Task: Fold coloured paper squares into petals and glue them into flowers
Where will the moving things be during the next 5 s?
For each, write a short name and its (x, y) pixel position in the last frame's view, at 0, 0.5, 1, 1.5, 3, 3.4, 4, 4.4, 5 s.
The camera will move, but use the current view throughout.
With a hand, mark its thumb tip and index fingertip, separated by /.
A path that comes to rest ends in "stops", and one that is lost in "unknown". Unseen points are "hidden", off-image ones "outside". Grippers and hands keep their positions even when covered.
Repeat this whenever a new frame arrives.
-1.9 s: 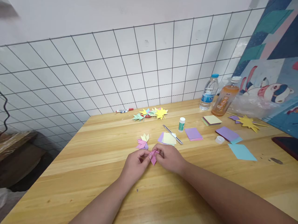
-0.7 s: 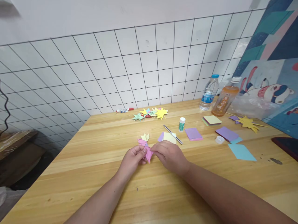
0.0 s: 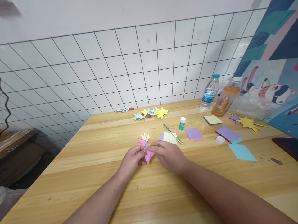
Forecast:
left hand: (150, 149)/(149, 153) (150, 148)/(150, 153) (150, 148)/(150, 152) (150, 149)/(149, 153) (152, 150)/(150, 153) (152, 150)/(151, 155) (151, 150)/(152, 153) (150, 150)/(150, 144) (155, 157)/(152, 143)
right hand: (159, 152)/(146, 149) (156, 153)/(149, 151) (155, 152)/(149, 152) (154, 155)/(146, 152) (153, 151)/(153, 150) (154, 154)/(149, 153) (154, 154)/(150, 154) (156, 155)/(148, 154) (154, 152)/(154, 155)

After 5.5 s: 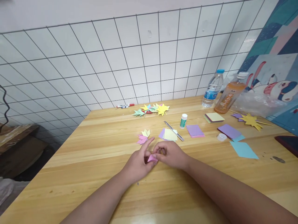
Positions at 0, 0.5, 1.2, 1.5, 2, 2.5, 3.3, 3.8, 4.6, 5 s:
pink folded paper petal: (152, 159) (162, 141) stops
pink, yellow and purple paper flower: (144, 137) (146, 138) (149, 146) (149, 148) (148, 148) (148, 147) (146, 149) (146, 156) (150, 157) (173, 174)
green and white glue stick: (183, 121) (183, 121) (184, 120) (183, 123) (183, 126) (193, 143) (199, 165) (203, 166) (207, 171) (206, 175)
left hand: (157, 160)/(153, 138) (145, 148)/(147, 138) (152, 153)/(154, 149) (147, 147)/(150, 142) (139, 142)/(142, 140) (139, 143)/(143, 141) (151, 171)/(154, 153) (147, 165)/(149, 149) (153, 169)/(153, 156) (177, 199)/(174, 170)
right hand: (155, 155)/(154, 155) (169, 132)/(169, 128) (182, 124)/(185, 120) (182, 125)/(185, 122) (183, 127)/(184, 123) (189, 143)/(192, 141) (195, 169)/(197, 170) (199, 169)/(199, 159) (205, 172)/(205, 166) (201, 170)/(201, 172)

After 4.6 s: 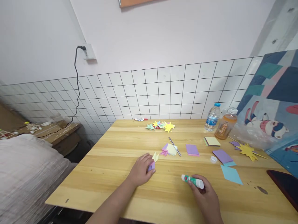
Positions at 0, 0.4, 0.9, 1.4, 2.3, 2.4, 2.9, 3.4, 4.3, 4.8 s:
pink, yellow and purple paper flower: (153, 162) (167, 177) stops
green and white glue stick: (192, 181) (189, 181) (175, 169) (174, 169) (177, 167) (177, 167) (173, 169) (176, 171) (174, 166) (186, 158)
left hand: (154, 171)/(156, 162) (167, 195)/(168, 175) (168, 195)/(169, 176) (169, 196)/(170, 176) (166, 191)/(169, 176) (167, 191)/(169, 176) (166, 190)/(169, 174) (166, 191)/(169, 175) stops
right hand: (190, 181)/(193, 178) (186, 177)/(188, 180) (172, 169)/(174, 169) (169, 168)/(173, 170) (175, 166)/(176, 168) (176, 166)/(177, 168) (169, 169)/(172, 170) (173, 169)/(175, 173) (169, 166)/(172, 168) (185, 158)/(187, 161)

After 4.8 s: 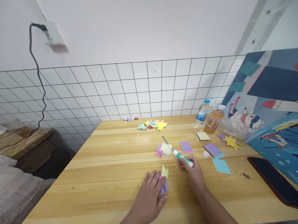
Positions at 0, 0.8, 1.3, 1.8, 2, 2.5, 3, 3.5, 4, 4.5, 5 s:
pink folded paper petal: (159, 153) (159, 153) (159, 153) (161, 156) (160, 156) (173, 165) (171, 168) (171, 167) (170, 169) (168, 171) (167, 169)
green and white glue stick: (183, 158) (189, 154) stops
left hand: (165, 196)/(167, 179) (163, 191)/(165, 179) (163, 189)/(165, 178) (164, 189)/(165, 180) (163, 189)/(165, 180) (164, 192)/(165, 176) (164, 192)/(165, 176) (163, 191)/(165, 176) (165, 193)/(166, 176) stops
right hand: (182, 158)/(184, 159) (190, 161)/(194, 150) (161, 152)/(155, 150) (165, 154)/(158, 153) (163, 156)/(161, 155) (172, 170)/(172, 168) (168, 172)/(170, 170) (170, 169)/(170, 169) (171, 172)/(168, 163) (169, 167)/(168, 167) (168, 167)/(167, 169)

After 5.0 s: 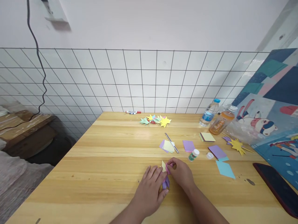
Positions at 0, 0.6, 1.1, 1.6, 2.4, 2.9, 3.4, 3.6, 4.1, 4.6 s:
left hand: (166, 190)/(169, 174) (167, 193)/(169, 174) (168, 192)/(169, 175) (167, 191)/(170, 174) (167, 190)/(171, 174) (151, 181)/(160, 167) (148, 171)/(149, 162) (149, 170)/(150, 162) (149, 169)/(150, 162) (148, 168)/(150, 161)
right hand: (169, 165)/(168, 167) (167, 167)/(168, 161) (169, 166)/(169, 166) (168, 165)/(169, 166) (166, 165)/(172, 161) (176, 169)/(173, 169) (178, 171)/(171, 164) (173, 169)/(166, 163) (167, 168)/(160, 165) (164, 172)/(158, 172)

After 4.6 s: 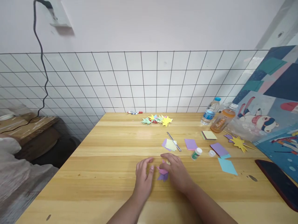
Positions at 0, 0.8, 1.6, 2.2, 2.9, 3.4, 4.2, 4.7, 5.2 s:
pink, yellow and purple paper flower: (163, 172) (171, 195) (183, 176) (165, 159) (166, 161) (164, 158) stops
pale yellow paper square: (171, 145) (171, 145) (171, 145) (171, 145) (171, 145) (171, 145) (171, 145) (174, 142) (179, 144)
left hand: (152, 166)/(153, 160) (145, 164)/(146, 158) (148, 164)/(149, 158) (149, 165)/(149, 158) (167, 182)/(167, 168) (165, 181)/(166, 167) (159, 171)/(162, 164) (158, 170)/(162, 167) (157, 167)/(161, 167)
right hand: (167, 169)/(162, 170) (173, 212)/(164, 195) (183, 171)/(183, 175) (166, 178)/(161, 165) (168, 174)/(165, 163) (168, 168)/(162, 158) (173, 146)/(174, 142) (176, 144)/(176, 142) (178, 145)/(176, 144)

